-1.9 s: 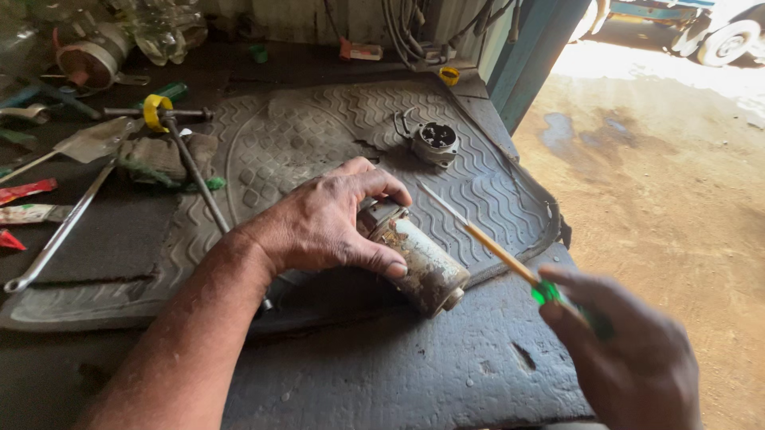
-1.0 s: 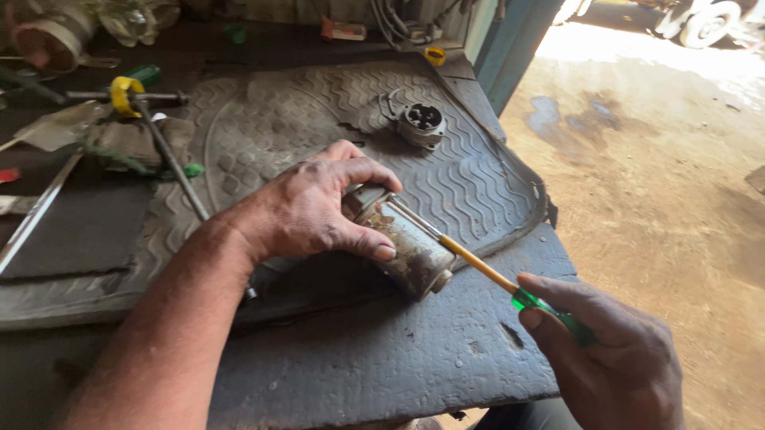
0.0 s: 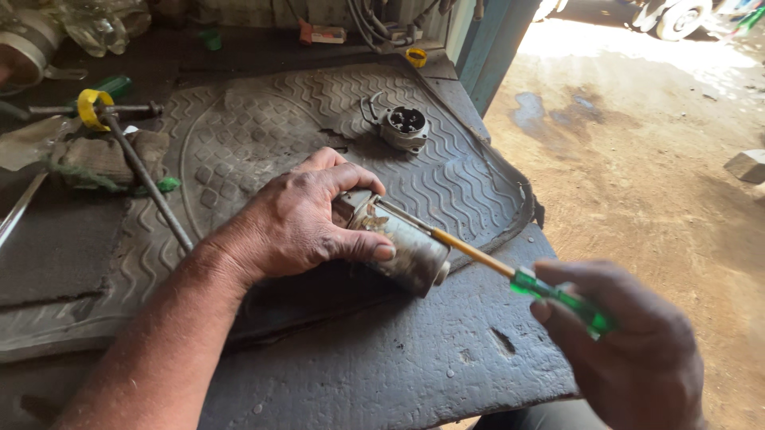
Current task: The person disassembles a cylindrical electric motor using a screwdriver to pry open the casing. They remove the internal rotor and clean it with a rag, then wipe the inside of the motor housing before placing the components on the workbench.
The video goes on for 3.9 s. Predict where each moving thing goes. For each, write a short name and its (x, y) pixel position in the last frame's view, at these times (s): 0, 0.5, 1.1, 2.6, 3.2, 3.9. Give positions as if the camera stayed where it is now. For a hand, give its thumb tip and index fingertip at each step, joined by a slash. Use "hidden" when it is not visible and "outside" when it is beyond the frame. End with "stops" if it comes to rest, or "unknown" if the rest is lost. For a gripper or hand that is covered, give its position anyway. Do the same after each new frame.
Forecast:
screwdriver with green handle and yellow shaft: (500, 268) (497, 254) (497, 251) (498, 250) (500, 252) (498, 243)
left hand: (391, 258)/(381, 188) (385, 264)/(376, 192) (389, 265)/(375, 192) (387, 269)/(373, 194) (389, 270)/(371, 200) (363, 197)/(376, 198)
right hand: (537, 312)/(538, 276) (569, 261)/(558, 241) (568, 285)/(583, 240) (573, 252)/(559, 231) (571, 264)/(568, 235) (573, 284)/(593, 235)

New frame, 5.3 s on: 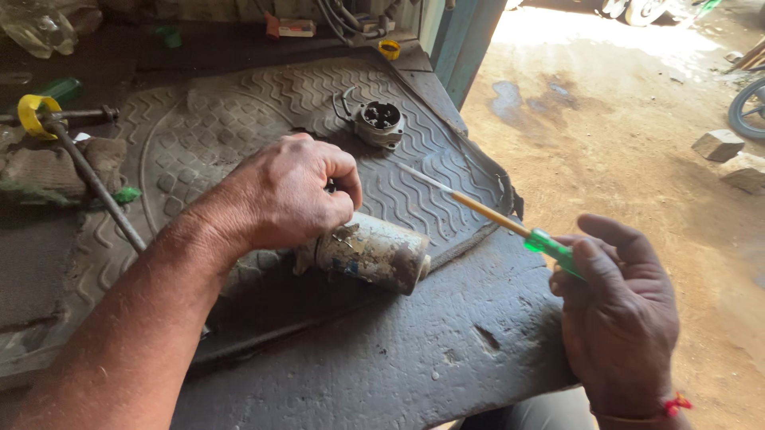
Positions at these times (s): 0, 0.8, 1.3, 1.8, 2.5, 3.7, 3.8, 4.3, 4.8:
screwdriver with green handle and yellow shaft: (512, 226) (489, 248) (490, 250) stops
left hand: (343, 207)/(348, 208) (334, 204)/(354, 210) (344, 199)/(354, 204) (335, 204)/(349, 201) (339, 198)/(353, 205) (349, 196)/(353, 202) (338, 199)/(361, 197) (349, 196)/(356, 207) (339, 202)/(352, 205)
right hand: (592, 247)/(587, 221) (564, 252)/(568, 221) (565, 252)/(568, 220) (566, 254)/(570, 220) (566, 254)/(570, 220) (564, 255)/(570, 219) stops

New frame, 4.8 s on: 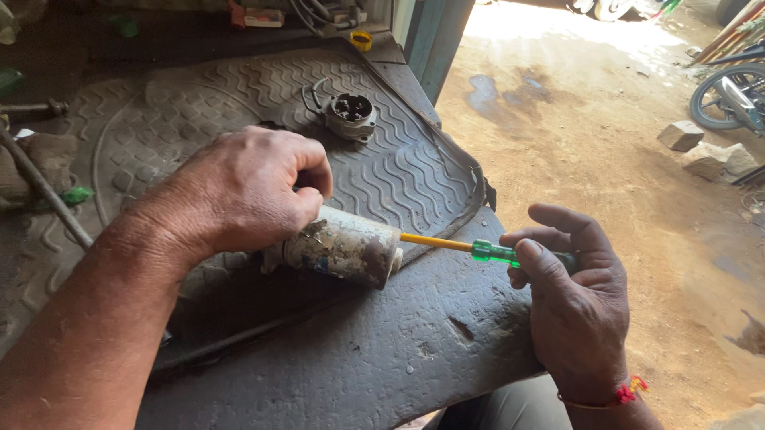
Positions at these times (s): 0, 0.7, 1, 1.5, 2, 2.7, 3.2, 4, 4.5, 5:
screwdriver with green handle and yellow shaft: (457, 246) (458, 243) (456, 244) (455, 244) (470, 225) (463, 223) stops
left hand: (301, 196)/(317, 199) (310, 199)/(323, 200) (316, 195)/(322, 203) (314, 194)/(323, 198) (305, 208)/(328, 179) (304, 212)/(328, 184) (307, 210)/(328, 186) (296, 192)/(320, 191) (300, 192)/(319, 193) (302, 193)/(323, 192)
right hand: (527, 248)/(533, 213) (532, 246)/(538, 211) (533, 247)/(533, 213) (532, 248)/(535, 211) (563, 243)/(556, 215) (556, 240)/(549, 218) (556, 240)/(549, 218) (556, 254)/(557, 214) (536, 255)/(546, 215) (532, 236)/(534, 202)

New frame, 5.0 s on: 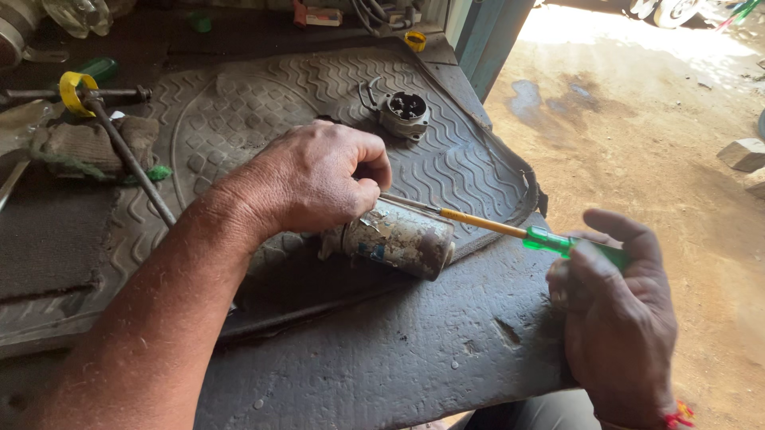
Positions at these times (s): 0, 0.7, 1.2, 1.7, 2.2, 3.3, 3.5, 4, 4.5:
cylindrical metal motor with chipped paint: (390, 234) (387, 230) (394, 227) (395, 229) (390, 221) (399, 206) (404, 203) stops
screwdriver with green handle and yellow shaft: (509, 231) (524, 224) (532, 222) (537, 224) (539, 225) (565, 228) (579, 227) (529, 214) (519, 217)
left hand: (362, 188)/(379, 189) (359, 183)/(378, 189) (391, 189)/(396, 190) (407, 171)/(414, 173) (363, 247)/(368, 170) (367, 246)/(387, 150) (380, 229)/(370, 172) (379, 215)/(392, 155) (383, 230)/(385, 160)
right hand: (587, 247)/(589, 213) (627, 243)/(618, 220) (627, 247)/(630, 223) (634, 252)/(634, 228) (636, 253)/(635, 231) (683, 256)/(671, 241) (698, 261)/(696, 243) (624, 230)/(625, 212) (610, 230)/(607, 213)

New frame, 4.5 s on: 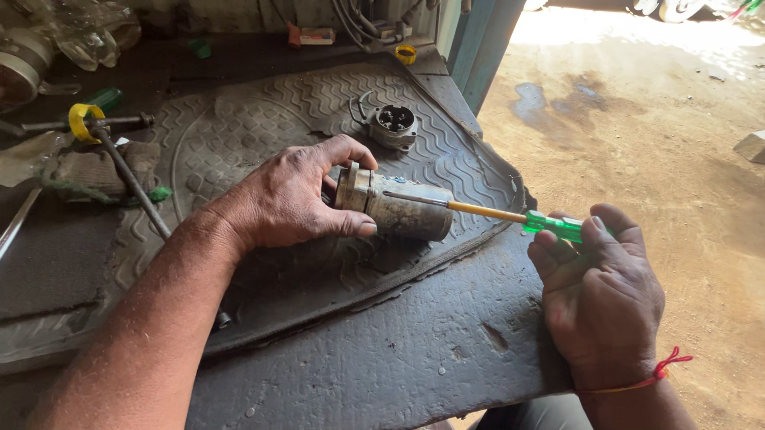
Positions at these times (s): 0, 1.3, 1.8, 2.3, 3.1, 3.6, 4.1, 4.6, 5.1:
right hand: (602, 224)/(599, 207) (570, 236)/(561, 206) (569, 238)/(582, 193) (580, 206)/(568, 190) (583, 237)/(598, 194) (587, 239)/(592, 197) (590, 215)/(578, 186) (588, 208)/(576, 189) (593, 204)/(575, 193)

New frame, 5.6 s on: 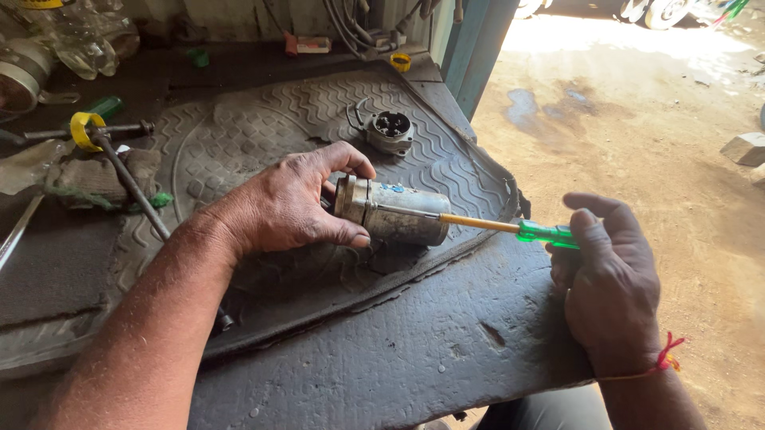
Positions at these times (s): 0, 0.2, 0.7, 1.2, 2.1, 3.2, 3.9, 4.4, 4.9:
cylindrical metal motor with chipped paint: (390, 211) (389, 212) (388, 213) (390, 211) (392, 211) (381, 203) stops
screwdriver with green handle and yellow shaft: (504, 227) (506, 225) (503, 225) (503, 231) (500, 277) (409, 298) stops
left hand: (371, 247)/(377, 174) (369, 249)/(373, 178) (366, 250)/(373, 177) (365, 250)/(371, 177) (366, 247)/(372, 174) (357, 241)/(373, 170) (358, 240)/(371, 169) (357, 238)/(372, 167) (353, 243)/(374, 170)
right hand: (582, 210)/(567, 196) (584, 237)/(593, 199) (583, 236)/(586, 194) (576, 214)/(560, 204) (538, 298)/(531, 269) (381, 203)/(385, 187) (378, 194)/(380, 181) (381, 192)/(386, 182) (377, 200)/(381, 185)

